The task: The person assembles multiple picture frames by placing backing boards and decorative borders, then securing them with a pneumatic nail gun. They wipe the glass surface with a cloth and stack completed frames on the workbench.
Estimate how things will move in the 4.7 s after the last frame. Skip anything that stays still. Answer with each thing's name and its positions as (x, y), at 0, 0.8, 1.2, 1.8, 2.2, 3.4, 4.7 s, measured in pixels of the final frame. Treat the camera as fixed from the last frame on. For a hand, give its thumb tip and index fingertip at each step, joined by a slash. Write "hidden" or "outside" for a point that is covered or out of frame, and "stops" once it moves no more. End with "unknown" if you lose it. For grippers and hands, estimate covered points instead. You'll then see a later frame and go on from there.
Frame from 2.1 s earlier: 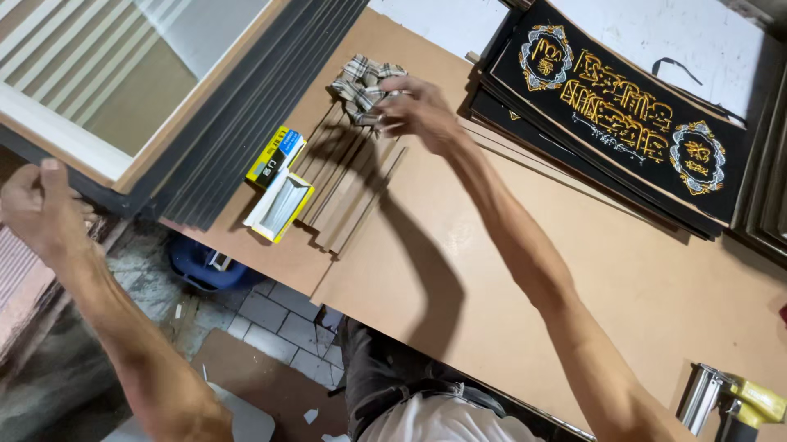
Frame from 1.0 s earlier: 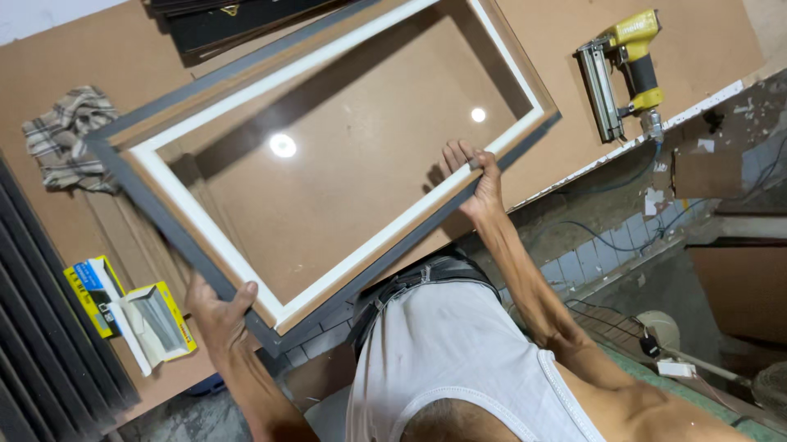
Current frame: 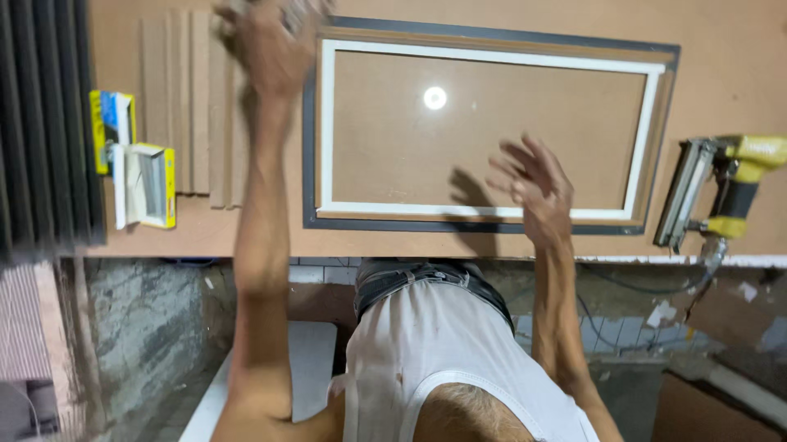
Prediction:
picture frame with glass and white inner border: (489, 129) (439, 154) (455, 149) (445, 158) (459, 151) (455, 145) (477, 148)
plaid cloth: (303, 33) (589, 139) (383, 120) (484, 196) (416, 179) (542, 215) (440, 195)
right hand: (517, 183)/(525, 140) (558, 153)/(605, 122) (369, 155)/(381, 101) (457, 205)/(505, 179) (392, 191)/(418, 140) (521, 214)/(565, 200) (450, 197)/(433, 179)

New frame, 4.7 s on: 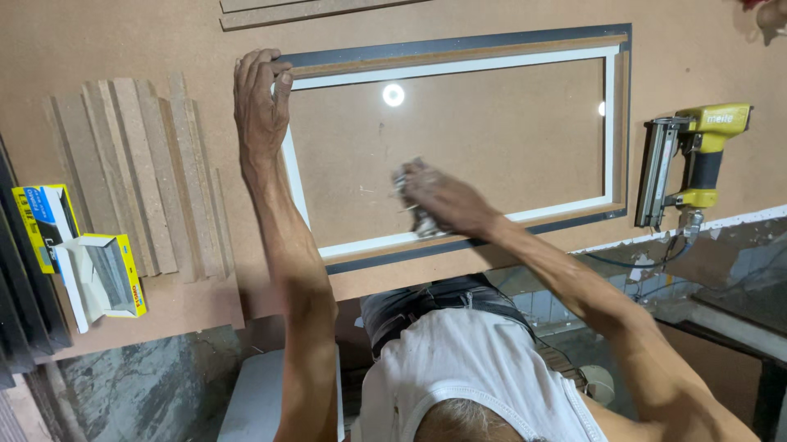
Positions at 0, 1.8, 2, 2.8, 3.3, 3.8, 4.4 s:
picture frame with glass and white inner border: (453, 150) (459, 132) (459, 132) (459, 132) (457, 134) (459, 141) (455, 156)
plaid cloth: (421, 199) (652, 98) stops
black calligraphy board with brown back: hidden hidden outside (422, 140) (432, 135) (435, 138) (438, 155)

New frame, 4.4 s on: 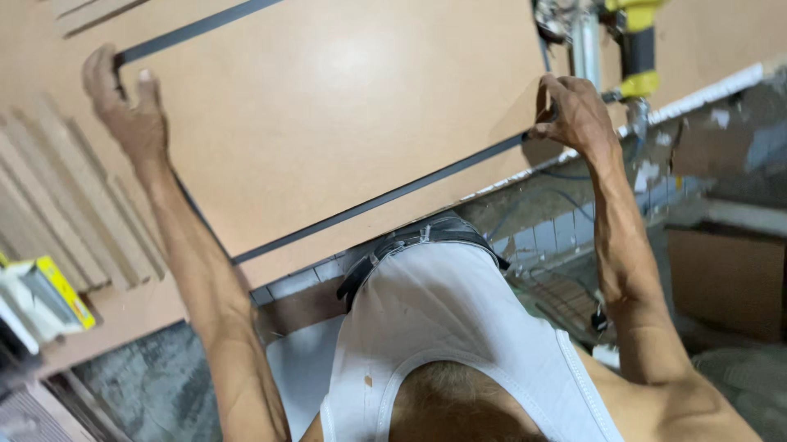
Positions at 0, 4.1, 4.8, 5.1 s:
picture frame with glass and white inner border: (344, 104) (349, 138) stops
black calligraphy board with brown back: (344, 108) (351, 134) stops
yellow pneumatic nail gun: (621, 43) (615, 151) (616, 152) (623, 64)
right hand: (525, 124)/(540, 84) (634, 176)/(628, 142) (643, 172)/(630, 133) (649, 89)/(637, 55)

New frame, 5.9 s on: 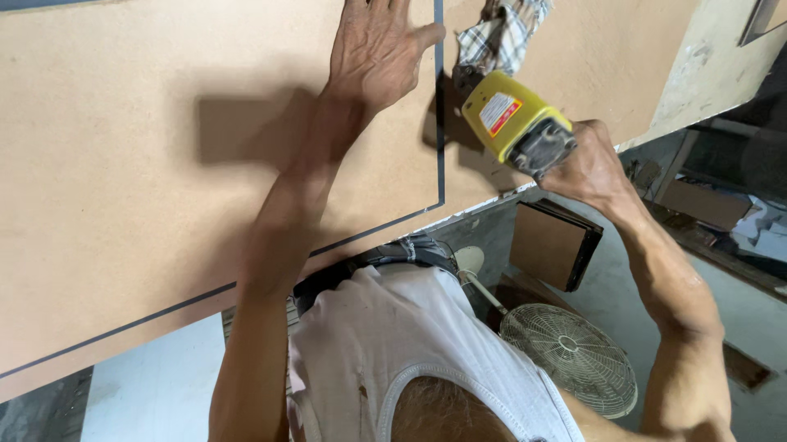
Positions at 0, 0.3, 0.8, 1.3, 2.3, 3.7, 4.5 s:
yellow pneumatic nail gun: (516, 120) (518, 107) (479, 50) (449, 72) (321, 63) outside outside
left hand: (402, 45)/(425, 30) (343, 22)/outside (46, 55)/outside (42, 71)/outside (76, 40)/(38, 26) outside outside
right hand: (527, 167)/(535, 115) (514, 160)/(507, 135) (475, 72)/(478, 57) (443, 124)/(429, 84) (322, 130)/(309, 78) outside outside

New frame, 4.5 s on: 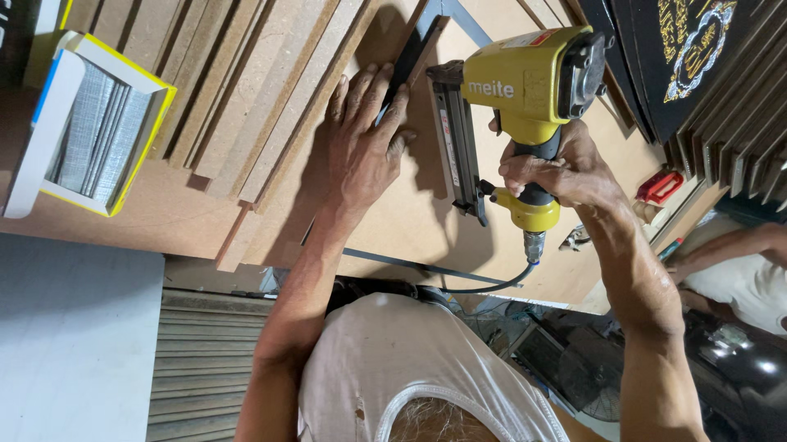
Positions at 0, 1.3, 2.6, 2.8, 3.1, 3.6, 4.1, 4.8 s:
yellow pneumatic nail gun: (519, 120) (443, 231) (491, 314) (478, 315) (452, 318) (473, 318) (489, 333) (512, 326)
left hand: (409, 136)/(408, 92) (365, 208)/(355, 179) (423, 255)/(442, 235) (418, 258)/(434, 234) (400, 251)/(423, 236) (399, 253)/(421, 240) (399, 254)/(419, 239) (448, 264)/(473, 261)
right hand: (505, 170)/(498, 137) (457, 266)/(445, 234) (467, 343)/(467, 323) (458, 348)/(456, 326) (433, 350)/(433, 340) (445, 350)/(448, 333) (460, 359)/(464, 339) (486, 350)/(487, 329)

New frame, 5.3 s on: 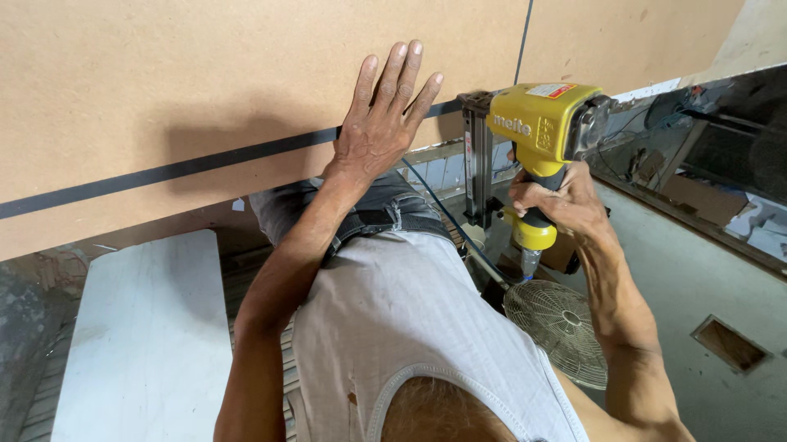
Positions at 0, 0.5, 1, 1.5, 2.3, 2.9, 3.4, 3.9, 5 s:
picture frame with glass and white inner border: (240, 49) (240, 49) outside (390, 140) outside hidden hidden hidden hidden
black calligraphy board with brown back: (240, 49) (240, 49) outside (399, 115) outside hidden hidden hidden hidden
yellow pneumatic nail gun: (535, 145) (590, 74) outside stops
left hand: (410, 102)/(438, 74) (370, 80)/(364, 25) outside outside outside (298, 37)/(308, 25) outside unknown
right hand: (519, 194)/(513, 167) (588, 99)/(580, 71) outside (688, 97)/(690, 95) outside unknown

